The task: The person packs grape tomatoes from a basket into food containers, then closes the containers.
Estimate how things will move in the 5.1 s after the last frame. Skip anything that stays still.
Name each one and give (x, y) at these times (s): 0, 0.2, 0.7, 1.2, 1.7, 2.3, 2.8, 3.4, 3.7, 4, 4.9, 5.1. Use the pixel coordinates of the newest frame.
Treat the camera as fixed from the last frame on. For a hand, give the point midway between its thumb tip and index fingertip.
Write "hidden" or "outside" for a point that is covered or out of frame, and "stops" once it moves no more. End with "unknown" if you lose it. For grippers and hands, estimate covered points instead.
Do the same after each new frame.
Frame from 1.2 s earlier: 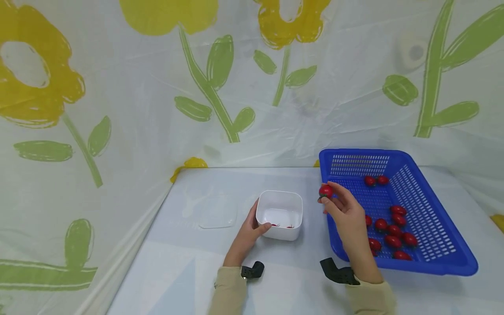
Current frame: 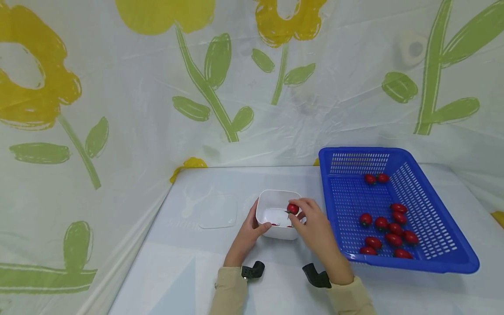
red grape tomato: (293, 208) (291, 210) (292, 209) (284, 209) (279, 221) stops
right hand: (288, 210) (287, 212) (288, 210) (287, 211) (286, 210) (288, 207) (300, 204) (315, 195) (324, 189) (329, 186) (346, 174) (354, 173)

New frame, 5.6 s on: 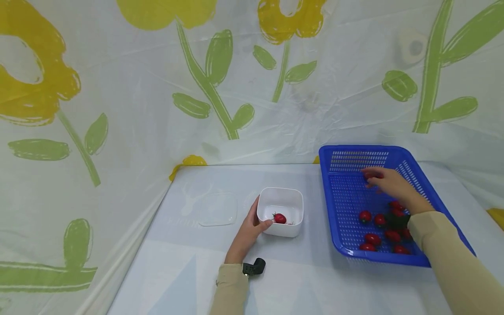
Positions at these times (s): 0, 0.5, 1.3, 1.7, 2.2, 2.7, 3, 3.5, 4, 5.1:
red grape tomato: (369, 176) (369, 176) (367, 184) (372, 184) (366, 181) (363, 177) (359, 182) (347, 190) (333, 192) (306, 198)
right hand: (366, 175) (370, 176) (365, 189) (367, 188) (363, 184) (359, 178) (353, 184) (340, 190) (326, 192) (300, 199)

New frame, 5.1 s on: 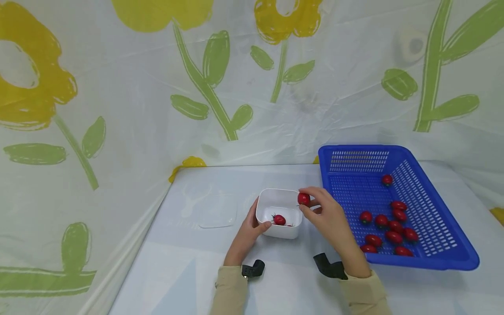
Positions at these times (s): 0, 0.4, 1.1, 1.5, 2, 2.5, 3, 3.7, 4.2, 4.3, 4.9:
red grape tomato: (304, 199) (296, 203) (291, 210) (290, 211) (293, 218) stops
right hand: (299, 200) (291, 204) (286, 212) (284, 213) (283, 211) (286, 204) (304, 191) (318, 187) (327, 183) (329, 182) (353, 180)

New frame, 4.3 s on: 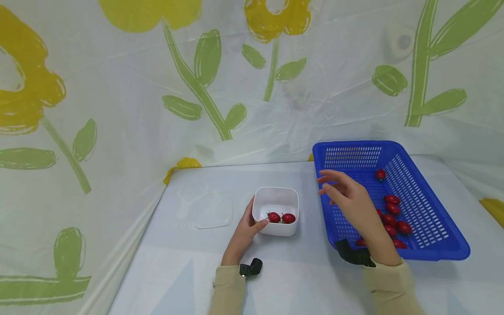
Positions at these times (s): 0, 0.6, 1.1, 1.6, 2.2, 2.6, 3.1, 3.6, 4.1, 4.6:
red grape tomato: (380, 175) (380, 175) (380, 175) (380, 175) (380, 175) (379, 175) (374, 179) (375, 183) (374, 184) (371, 180)
right hand: (322, 178) (346, 176) (365, 174) (377, 173) (381, 177) (379, 177) (374, 182) (375, 188) (372, 189) (367, 182)

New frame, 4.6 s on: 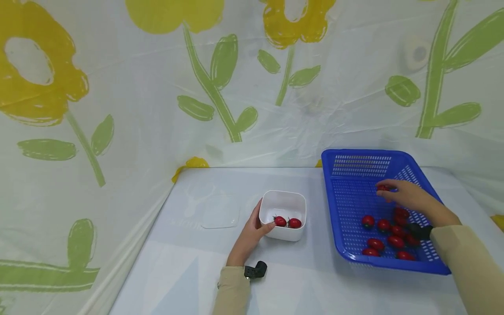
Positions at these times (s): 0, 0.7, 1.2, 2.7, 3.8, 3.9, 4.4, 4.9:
red grape tomato: (383, 188) (373, 190) (368, 190) (330, 200) (291, 208) (286, 209) (280, 214) (278, 215)
right hand: (376, 191) (370, 191) (365, 189) (327, 199) (286, 209) (282, 209) (274, 216) (273, 217)

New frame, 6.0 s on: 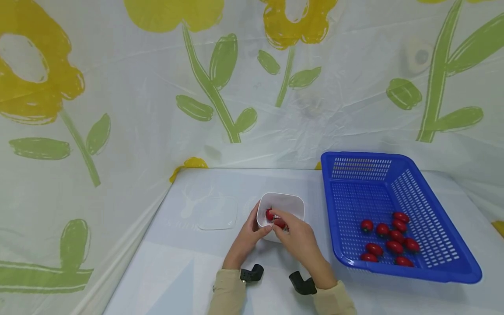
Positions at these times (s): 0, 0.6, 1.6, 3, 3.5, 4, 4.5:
right hand: (270, 221) (276, 212) (300, 205) (351, 205) (360, 212) (365, 218) (361, 224)

